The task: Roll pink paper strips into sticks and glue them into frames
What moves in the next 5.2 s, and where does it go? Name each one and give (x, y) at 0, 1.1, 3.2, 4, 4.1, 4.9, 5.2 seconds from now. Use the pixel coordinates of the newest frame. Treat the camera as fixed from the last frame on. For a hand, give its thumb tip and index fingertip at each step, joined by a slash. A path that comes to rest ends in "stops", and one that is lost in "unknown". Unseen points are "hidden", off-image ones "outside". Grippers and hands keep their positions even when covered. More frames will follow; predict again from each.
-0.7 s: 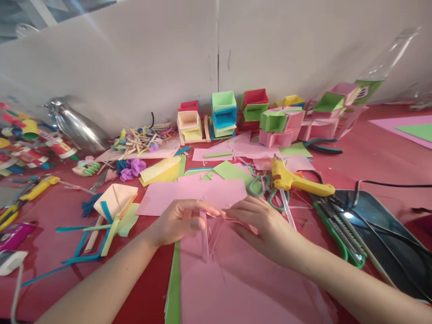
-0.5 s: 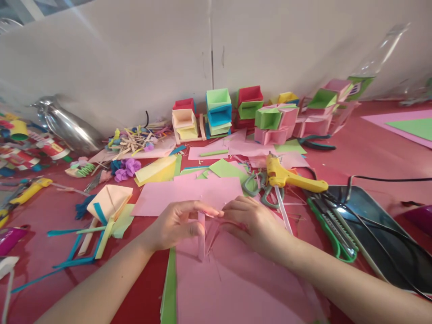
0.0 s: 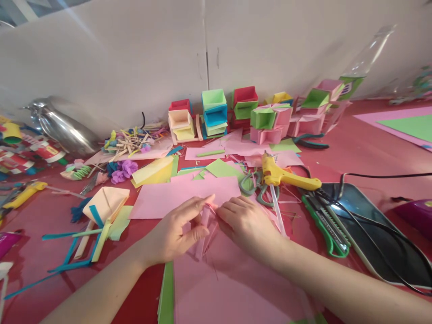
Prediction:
pink paper triangle frame: (205, 229) (206, 233) (194, 211) (194, 211) (193, 212) (191, 211) (191, 210)
yellow hot glue gun: (282, 176) (272, 173) hidden (253, 219) stops
left hand: (208, 229)/(216, 196) (205, 230)/(216, 210) (197, 206)/(201, 185) stops
right hand: (219, 216)/(220, 220) (276, 175)/(261, 163) unknown

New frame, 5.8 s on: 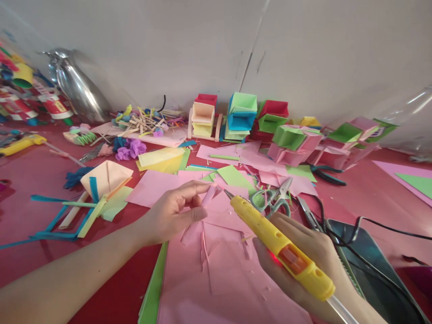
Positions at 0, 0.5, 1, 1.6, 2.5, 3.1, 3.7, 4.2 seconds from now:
pink paper triangle frame: (200, 212) (203, 215) (210, 230) (211, 236) (211, 241) (216, 248) stops
yellow hot glue gun: (280, 244) (282, 201) (294, 207) stops
left hand: (208, 210)/(215, 186) (208, 212)/(218, 189) (216, 231)/(222, 207) (218, 221)/(218, 219) (217, 226)/(223, 210) (220, 237)/(228, 214) (218, 236)/(225, 220) (222, 236)/(223, 223)
right hand: (263, 241)/(276, 254) (292, 210)/(293, 195) (229, 219)/(220, 211) (233, 217)/(228, 226) (228, 225)/(221, 226) (229, 227)/(221, 230) (230, 227)/(222, 234) (231, 237)/(224, 223)

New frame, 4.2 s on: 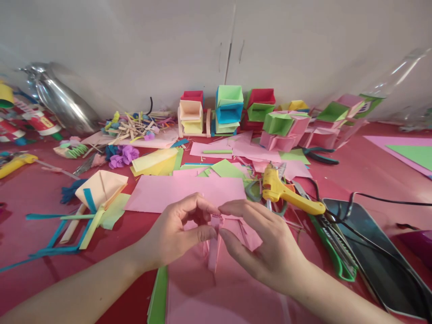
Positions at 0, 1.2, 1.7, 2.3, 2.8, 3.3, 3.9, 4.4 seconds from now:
pink paper triangle frame: (215, 241) (215, 245) (215, 246) (214, 247) (213, 243) (212, 230) (212, 228) (188, 198)
left hand: (218, 229)/(218, 216) (216, 230)/(217, 214) (218, 230)/(219, 218) (219, 229)/(216, 223) (217, 226)/(214, 225) (217, 231)/(214, 231) (215, 224)/(212, 224) (166, 168)/(166, 171)
right hand: (227, 228)/(219, 215) (229, 226)/(215, 221) (227, 230)/(215, 226) (224, 232)/(214, 231) (226, 229)/(213, 222) (224, 231)/(218, 231) (222, 228)/(217, 220) (232, 219)/(220, 210)

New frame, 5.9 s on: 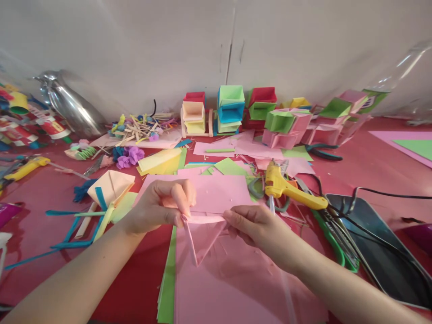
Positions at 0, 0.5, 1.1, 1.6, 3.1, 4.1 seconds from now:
pink paper triangle frame: (202, 233) (200, 231) (197, 239) (189, 266) (227, 240) (220, 226)
left hand: (184, 223)/(185, 217) (178, 217)/(180, 213) (172, 211)/(173, 213) (158, 235)/(158, 230) (234, 272)/(229, 262) (216, 226)/(215, 225)
right hand: (222, 211)/(233, 235) (226, 207)/(231, 231) (228, 223)/(227, 232) (225, 256)/(227, 265) (234, 204)/(227, 216) (239, 212)/(230, 194)

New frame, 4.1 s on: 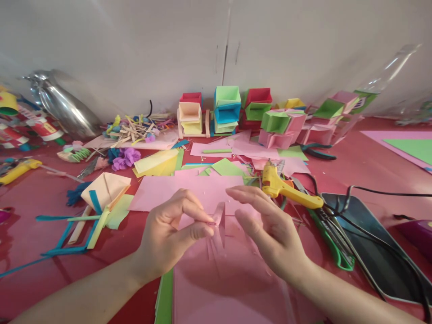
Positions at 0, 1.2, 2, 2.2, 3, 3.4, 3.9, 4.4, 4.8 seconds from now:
pink paper triangle frame: (218, 228) (224, 234) (220, 227) (215, 227) (181, 197) (186, 194) (193, 190) (172, 196) (187, 210)
left hand: (214, 228)/(213, 227) (227, 243)/(226, 239) (217, 231)/(217, 234) (206, 211)/(203, 216) (175, 176)/(171, 181) (180, 177)/(177, 181) (186, 185)/(183, 174) (187, 190)/(173, 166) (190, 196)/(194, 173)
right hand: (237, 213)/(227, 195) (235, 237)/(231, 236) (232, 238)/(225, 225) (233, 235)/(225, 218) (244, 212)/(239, 192) (245, 212)/(240, 191) (245, 208)/(237, 193) (239, 206)/(230, 197) (208, 207)/(199, 210)

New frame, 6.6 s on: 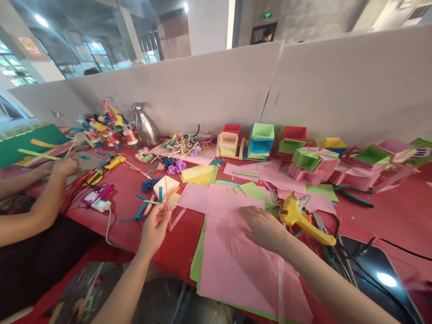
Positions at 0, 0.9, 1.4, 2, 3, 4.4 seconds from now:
pink paper triangle frame: (175, 213) (167, 199) (162, 212) stops
yellow hot glue gun: (300, 220) (300, 220) (300, 220) (300, 220) (297, 215) (295, 211)
long rectangular pink paper sheet: (219, 202) (219, 202) (219, 202) (230, 203) (213, 235) (223, 236)
left hand: (170, 211)/(170, 206) (164, 207)/(155, 191) (205, 225)/(206, 208) (199, 217)/(220, 208) (195, 245)/(212, 235) (255, 258)/(253, 263)
right hand: (247, 225)/(239, 216) (255, 229)/(246, 227) (259, 228)/(251, 232) (284, 230)/(276, 227) (324, 226)/(307, 214) (321, 219)/(306, 210)

